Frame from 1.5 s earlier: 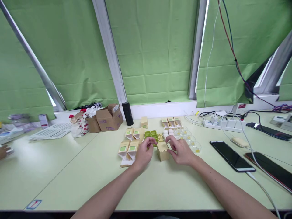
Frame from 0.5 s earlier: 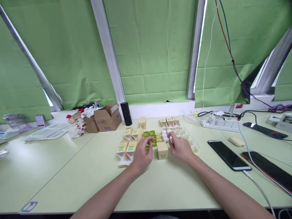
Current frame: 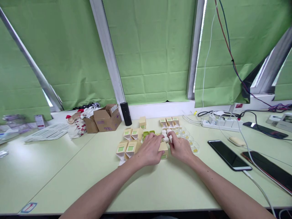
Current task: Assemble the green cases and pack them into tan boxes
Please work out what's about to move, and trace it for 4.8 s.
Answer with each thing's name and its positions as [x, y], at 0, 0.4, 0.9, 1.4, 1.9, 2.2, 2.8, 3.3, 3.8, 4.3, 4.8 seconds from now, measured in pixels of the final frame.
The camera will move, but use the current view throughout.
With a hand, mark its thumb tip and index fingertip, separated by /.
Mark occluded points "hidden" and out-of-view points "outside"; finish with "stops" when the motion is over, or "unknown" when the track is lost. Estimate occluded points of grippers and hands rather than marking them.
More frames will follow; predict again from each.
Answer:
tan box with green label: [163, 150] [160, 142] [152, 123] [151, 122] [150, 121] stops
left hand: [164, 152]/[166, 141] [159, 141]/[162, 133] [150, 124]/[153, 116] [153, 125]/[153, 121] [154, 131]/[154, 126] [155, 130]/[154, 122] [157, 126]/[153, 120] [157, 125]/[153, 119] [145, 127]/[148, 127] [144, 149]/[143, 151] [144, 154]/[144, 156]
right hand: [172, 144]/[168, 137] [172, 144]/[168, 136] [169, 146]/[166, 139] [169, 147]/[164, 141] [168, 148]/[164, 141] [168, 148]/[164, 141] [167, 150]/[162, 144] [166, 151]/[162, 145] [163, 155]/[160, 152] [164, 157]/[161, 156] [162, 157]/[159, 153]

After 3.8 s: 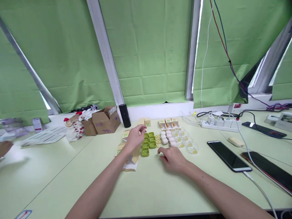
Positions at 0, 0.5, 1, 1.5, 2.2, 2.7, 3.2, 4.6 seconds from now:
green plastic case: [145, 153] [145, 153] [146, 153] [154, 155] [158, 146] [160, 143] stops
left hand: [144, 130]/[147, 129] [143, 152]/[142, 153] [143, 157]/[143, 159] [152, 160]/[153, 162] [153, 150]/[153, 143] [156, 148]/[158, 135] [155, 148]/[157, 141] [154, 144]/[154, 148]
right hand: [163, 157]/[159, 154] [163, 159]/[160, 159] [162, 160]/[158, 155] [160, 159]/[157, 151] [163, 150]/[159, 142] [163, 148]/[162, 137] [163, 148]/[163, 138] [161, 150]/[159, 139]

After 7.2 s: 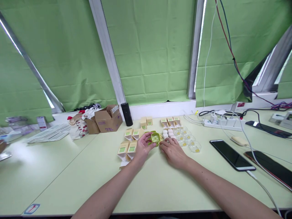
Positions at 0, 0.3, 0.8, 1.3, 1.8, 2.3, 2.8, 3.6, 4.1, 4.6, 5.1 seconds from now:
green plastic case: [156, 138] [155, 138] [156, 138] [158, 140] [159, 141] [160, 141] [160, 143] [161, 145] [162, 146] [162, 146] [160, 142]
small yellow ring piece: hidden [162, 146] [162, 141] [168, 139] [169, 139] [164, 140] [164, 143] [164, 145] [164, 146] [164, 146] [160, 141]
left hand: [158, 144]/[153, 134] [158, 143]/[153, 133] [157, 144]/[153, 134] [159, 145]/[156, 136] [160, 146]/[156, 136] [160, 147]/[157, 137] [160, 148]/[159, 138] [160, 151]/[162, 141] [161, 151]/[162, 141] [160, 151]/[162, 141] [159, 147]/[159, 138]
right hand: [164, 150]/[161, 150] [165, 145]/[162, 148] [165, 140]/[162, 140] [168, 135]/[168, 140] [169, 135]/[170, 141] [165, 141]/[165, 140] [165, 143]/[163, 142] [167, 145]/[163, 146] [166, 144]/[163, 147] [165, 145]/[163, 147] [166, 148]/[162, 140]

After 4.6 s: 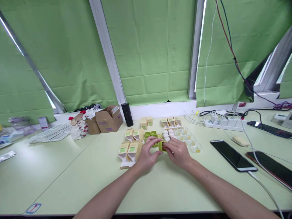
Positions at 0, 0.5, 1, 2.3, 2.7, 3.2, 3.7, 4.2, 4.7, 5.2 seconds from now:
left hand: [160, 152]/[163, 142] [159, 148]/[159, 138] [159, 145]/[160, 140] [160, 144]/[159, 145] [159, 143]/[158, 145] [160, 143]/[159, 144] [160, 143]/[158, 144] [160, 142]/[158, 144] [156, 143]/[156, 139] [160, 147]/[161, 138]
right hand: [166, 145]/[163, 148] [166, 148]/[162, 140] [167, 147]/[162, 137] [165, 148]/[161, 140] [166, 147]/[161, 139] [166, 147]/[161, 139] [166, 147]/[161, 139] [166, 146]/[162, 138] [167, 146]/[163, 136] [166, 147]/[162, 141]

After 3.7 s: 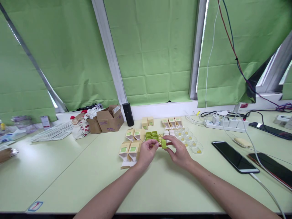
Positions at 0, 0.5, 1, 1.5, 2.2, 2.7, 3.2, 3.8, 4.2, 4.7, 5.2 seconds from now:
left hand: [161, 143]/[159, 144] [161, 142]/[159, 144] [158, 143]/[157, 139] [161, 147]/[162, 138] [160, 147]/[162, 139] [160, 147]/[162, 138] [160, 147]/[161, 139] [159, 146]/[160, 137] [158, 143]/[159, 139] [159, 141]/[158, 142] [161, 148]/[160, 135]
right hand: [167, 147]/[163, 139] [167, 146]/[163, 138] [168, 146]/[164, 136] [167, 147]/[163, 141] [168, 147]/[160, 144] [168, 147]/[161, 144] [168, 147]/[161, 145] [166, 147]/[163, 138] stops

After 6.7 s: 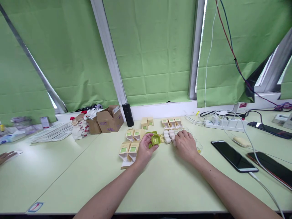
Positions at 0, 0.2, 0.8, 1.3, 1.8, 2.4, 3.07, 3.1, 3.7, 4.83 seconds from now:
green plastic case: [156, 140] [155, 140] [155, 140] [155, 140] [156, 140] [155, 140] [159, 142] [159, 142] [161, 144] [160, 145]
white rounded insert: [175, 143] [172, 140] [168, 139] [168, 139] [169, 141] [166, 140] [165, 142] [165, 142] [166, 143] [163, 144]
left hand: [159, 145]/[153, 136] [159, 145]/[153, 136] [159, 145]/[153, 136] [160, 146]/[153, 136] [160, 146]/[153, 136] [158, 145]/[154, 135] [159, 148]/[158, 138] [160, 148]/[158, 138] [161, 150]/[160, 139] [160, 143]/[163, 144]
right hand: [180, 143]/[177, 142] [173, 142]/[172, 138] [170, 140]/[168, 138] [169, 141]/[168, 136] [167, 144]/[168, 138] [167, 143]/[166, 139] [165, 142]/[164, 142] [165, 142]/[164, 142] [164, 142]/[164, 144] [164, 148]/[163, 141]

